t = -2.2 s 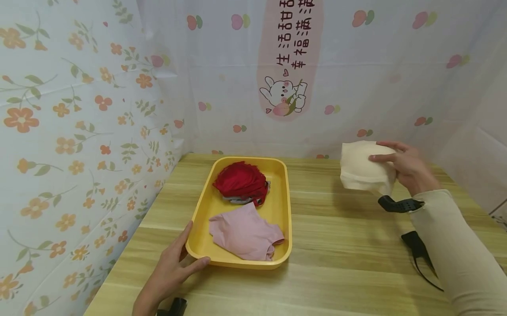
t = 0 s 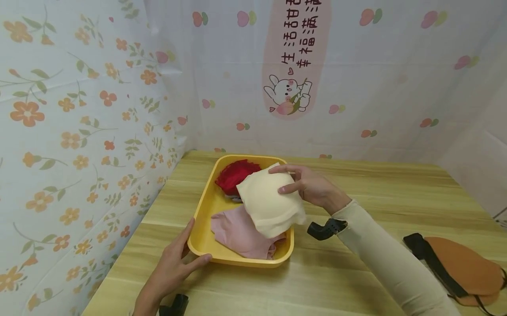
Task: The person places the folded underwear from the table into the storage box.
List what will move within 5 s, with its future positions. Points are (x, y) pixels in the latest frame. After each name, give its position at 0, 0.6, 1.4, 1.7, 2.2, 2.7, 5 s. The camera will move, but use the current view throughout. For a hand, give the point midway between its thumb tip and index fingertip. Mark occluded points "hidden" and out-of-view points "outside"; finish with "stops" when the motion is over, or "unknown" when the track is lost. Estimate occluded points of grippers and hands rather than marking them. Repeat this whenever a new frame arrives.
cream folded bra: (271, 200) (252, 222) (248, 228) stops
right hand: (275, 182) (255, 207) (260, 215) (263, 220) (270, 215) (316, 198) unknown

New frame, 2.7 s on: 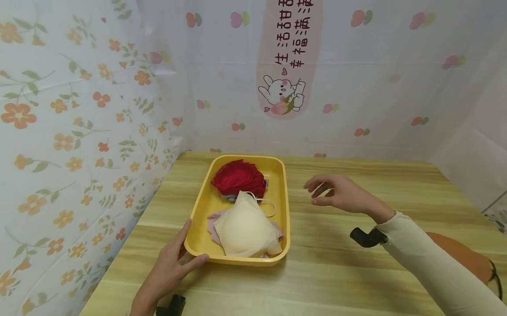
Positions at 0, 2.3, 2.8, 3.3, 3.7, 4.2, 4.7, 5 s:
orange bra with black straps: (463, 256) hidden hidden hidden hidden (450, 245) (433, 232) (419, 224)

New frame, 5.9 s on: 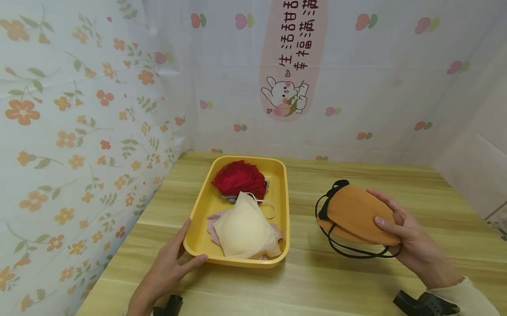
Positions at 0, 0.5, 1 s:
orange bra with black straps: (357, 215) (307, 210) hidden
right hand: (376, 204) (322, 202) unknown

